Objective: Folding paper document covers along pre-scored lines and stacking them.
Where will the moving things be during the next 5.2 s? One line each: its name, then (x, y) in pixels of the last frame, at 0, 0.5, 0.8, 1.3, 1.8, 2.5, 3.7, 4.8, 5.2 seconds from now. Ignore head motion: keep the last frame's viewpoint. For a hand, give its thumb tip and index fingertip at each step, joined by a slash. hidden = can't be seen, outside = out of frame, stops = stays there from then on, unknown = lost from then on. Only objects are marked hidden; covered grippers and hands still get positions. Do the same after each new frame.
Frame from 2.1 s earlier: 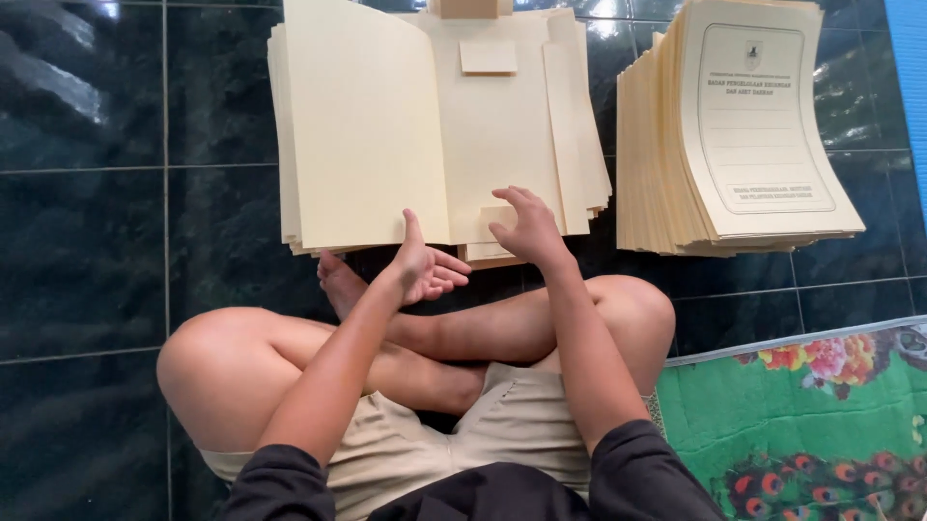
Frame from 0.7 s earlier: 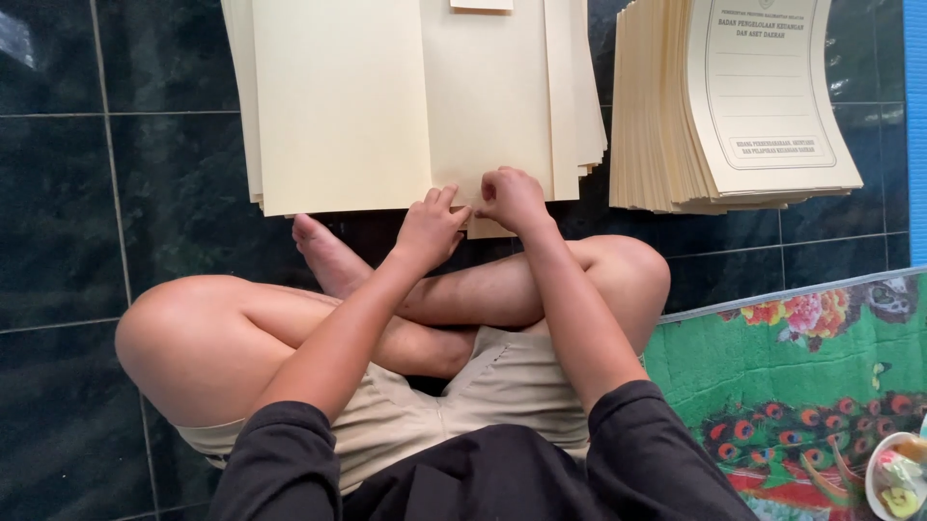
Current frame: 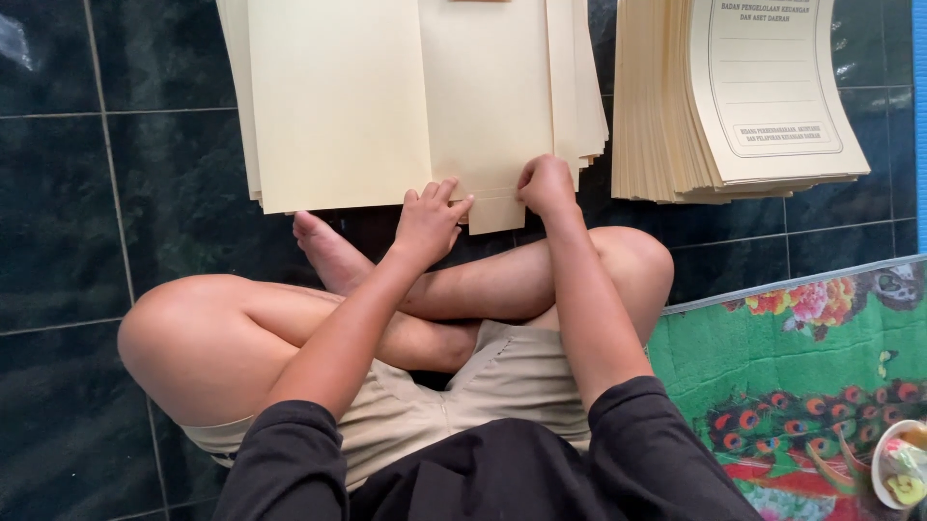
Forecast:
cream paper document cover: (424, 80) (426, 80) (424, 98) (419, 116) (423, 122) (425, 114) (420, 102) (402, 115) (406, 108)
left hand: (455, 229)/(466, 197) (461, 210)/(463, 177) (470, 204)/(463, 176) (477, 217)/(460, 186) (473, 216)/(458, 185) (479, 219)/(461, 188) (472, 220)/(470, 181) (477, 206)/(461, 177) (476, 207)/(461, 181)
right hand: (527, 196)/(522, 192) (487, 165)/(488, 138) (465, 100)/(477, 75) (441, 21)/(465, 2) (435, 20)/outside (464, 27)/(484, 9) (549, 115)/(573, 114) (547, 29)/(550, 6) (557, 73)/(551, 50)

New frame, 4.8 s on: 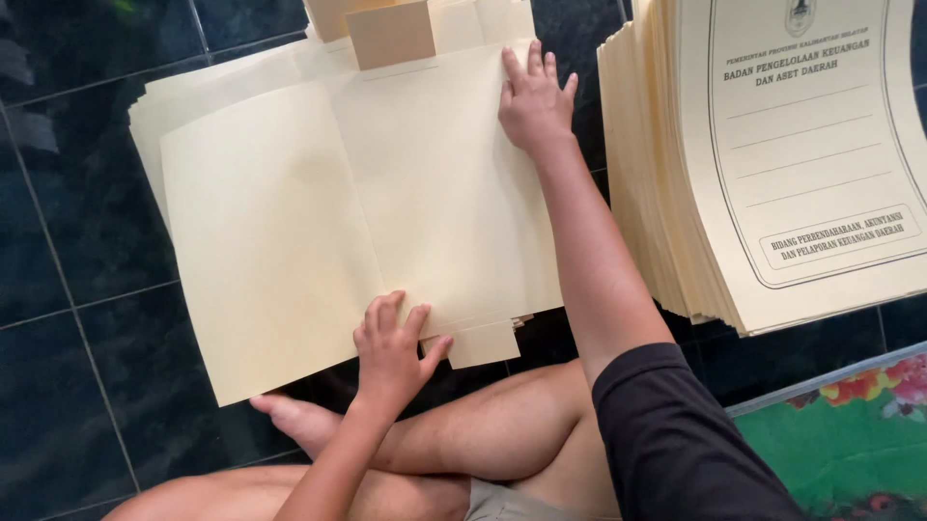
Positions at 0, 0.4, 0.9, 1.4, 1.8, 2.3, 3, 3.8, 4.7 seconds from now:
cream paper document cover: (359, 214) (363, 199) (395, 175) (370, 173) (366, 167) (325, 170) stops
cream paper document cover: (814, 137) (814, 137) (814, 137) (814, 137) (814, 137) (814, 137) (853, 141) (496, 128) (446, 230)
left hand: (447, 339)/(423, 308) (446, 342)/(425, 310) (405, 341)/(420, 317) (390, 327)/(398, 298) (381, 327)/(392, 301) (451, 359)/(451, 339) (803, 284)/(747, 305) (408, 318)/(413, 286) (444, 412)/(363, 310)
right hand: (509, 83)/(509, 48) (532, 136)/(521, 103) (577, 251)/(577, 223) (562, 260)/(593, 228) (574, 255)/(583, 221) (621, 240)/(645, 211) outside (606, 263)/(663, 217) (524, 267)/(490, 280)

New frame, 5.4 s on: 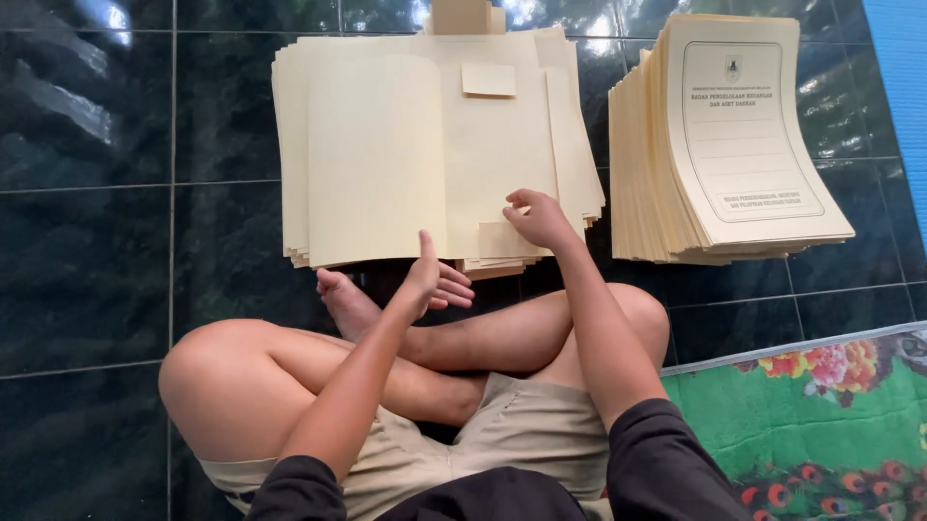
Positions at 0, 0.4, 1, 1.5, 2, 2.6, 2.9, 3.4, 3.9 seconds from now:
cream paper document cover: (442, 156) (435, 160) (432, 159) (435, 156) (432, 157) (431, 155) (435, 161) (431, 183) (437, 182)
left hand: (417, 232)/(468, 282) (473, 260)/(472, 246) (468, 278)/(469, 247) (455, 272)/(467, 248) (469, 277)/(466, 238) (467, 275)/(465, 239) (478, 261)/(469, 234) (482, 275)/(473, 240) (481, 268)/(473, 235)
right hand: (505, 214)/(508, 201) (503, 256)/(492, 244) (490, 282)/(491, 247) (490, 280)/(490, 242) (491, 275)/(485, 242) (489, 271)/(490, 245) (477, 207)/(493, 180) (445, 145)/(467, 120) (443, 115)/(467, 85)

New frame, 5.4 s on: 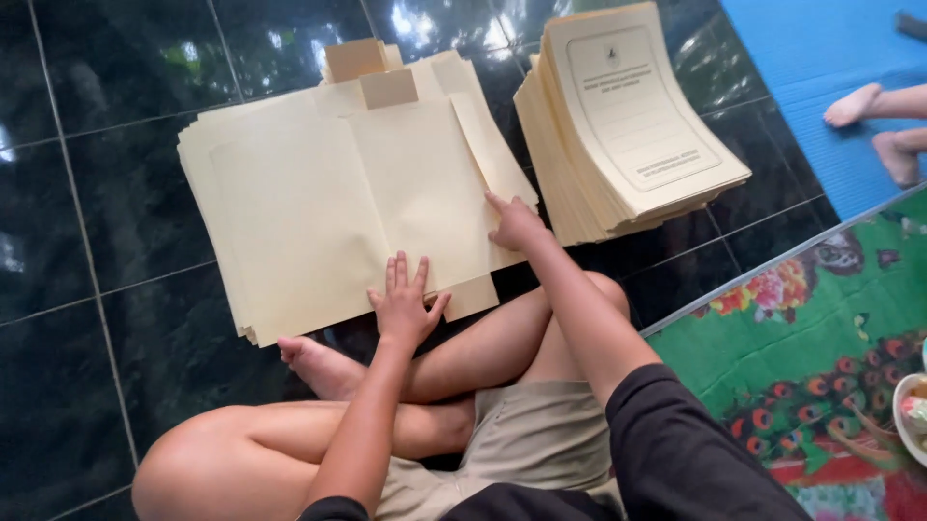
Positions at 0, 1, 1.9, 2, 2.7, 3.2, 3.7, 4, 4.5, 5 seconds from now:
cream paper document cover: (371, 214) (348, 235) (348, 255) (348, 251) (359, 223) (364, 203) (368, 194) (362, 185) (335, 188) (335, 188)
cream paper document cover: (637, 110) (637, 110) (637, 110) (637, 110) (637, 110) (637, 110) (637, 110) (637, 110) (637, 110) (645, 130)
left hand: (451, 294)/(425, 260) (438, 290)/(415, 265) (444, 291)/(409, 264) (444, 290)/(410, 262) (448, 315)/(425, 270) (400, 303)/(405, 276) (408, 277)/(409, 262) (410, 276)/(408, 260) (501, 268)/(502, 259) (652, 190)/(633, 217)
right hand: (488, 235)/(487, 193) (486, 209)/(475, 183) (445, 133)/(428, 114) (452, 139)/(435, 122) (511, 231)/(502, 227) (535, 234)/(527, 223) (533, 220)/(531, 206) (533, 215)/(533, 203) (628, 175)/(650, 177) (723, 214)/(721, 220)

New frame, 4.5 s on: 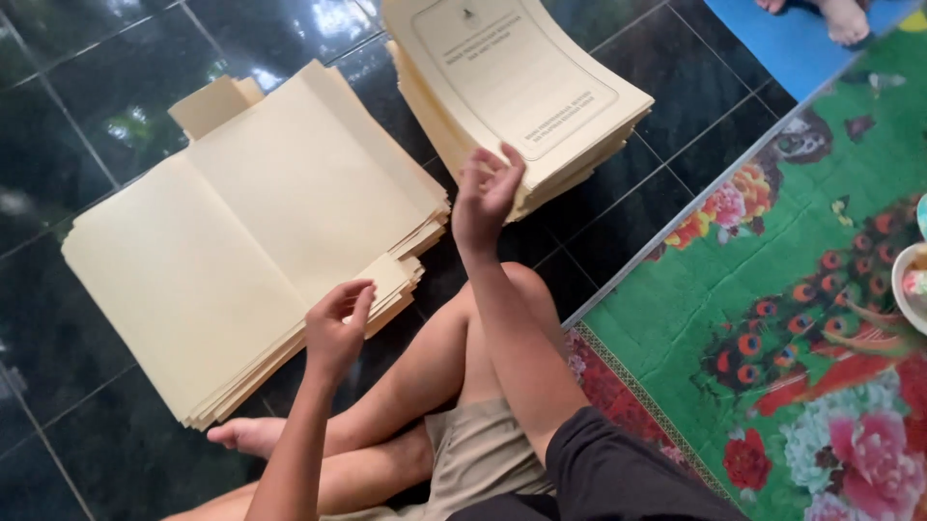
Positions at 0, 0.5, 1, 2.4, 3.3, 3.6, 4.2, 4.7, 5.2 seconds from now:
cream paper document cover: (514, 75) (523, 81) (515, 87) (299, 201) (288, 249) (290, 246) (293, 235) (292, 232) (294, 226)
left hand: (372, 291)/(374, 280) (521, 155)/(514, 188) (496, 160)/(498, 181) (347, 366)/(343, 346) (331, 349)/(313, 322) (334, 346)/(322, 325) (339, 339)/(317, 318) (341, 344)/(313, 317) (346, 337)/(317, 311)
right hand: (472, 153)/(503, 146) (596, 162)/(600, 168) (581, 153)/(591, 157) (300, 249)/(297, 234) (346, 318)/(358, 307) (363, 328)/(365, 317) (373, 306)/(367, 296) (364, 318)/(368, 305) (337, 294)/(327, 268)

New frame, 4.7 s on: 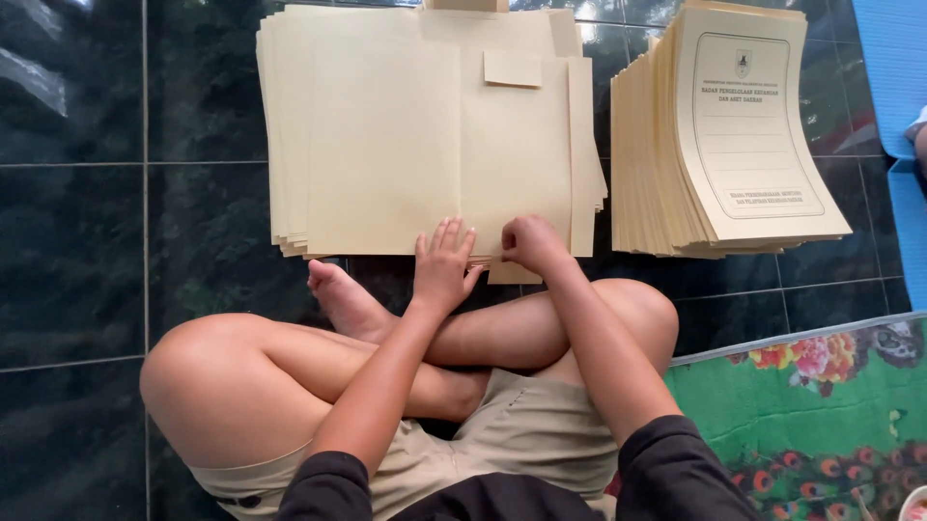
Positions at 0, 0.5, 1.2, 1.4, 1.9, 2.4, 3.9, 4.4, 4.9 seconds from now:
cream paper document cover: (461, 149) (464, 145) (453, 150) (453, 148) (451, 150) (455, 147) (449, 154) (436, 149) (455, 155)
left hand: (480, 269)/(472, 233) (488, 266)/(479, 230) (502, 268)/(490, 232) (502, 265)/(489, 233) (501, 267)/(489, 231) (504, 271)/(490, 228) (516, 269)/(511, 233) (518, 278)/(511, 226) (500, 270)/(500, 231)
right hand: (502, 260)/(511, 251) (506, 226)/(506, 200) (463, 119)/(482, 101) (460, 109)/(480, 87) (460, 95)/(492, 63) (464, 93)/(479, 61) (595, 195)/(598, 168) (564, 162)/(564, 163) (593, 172)/(602, 161)

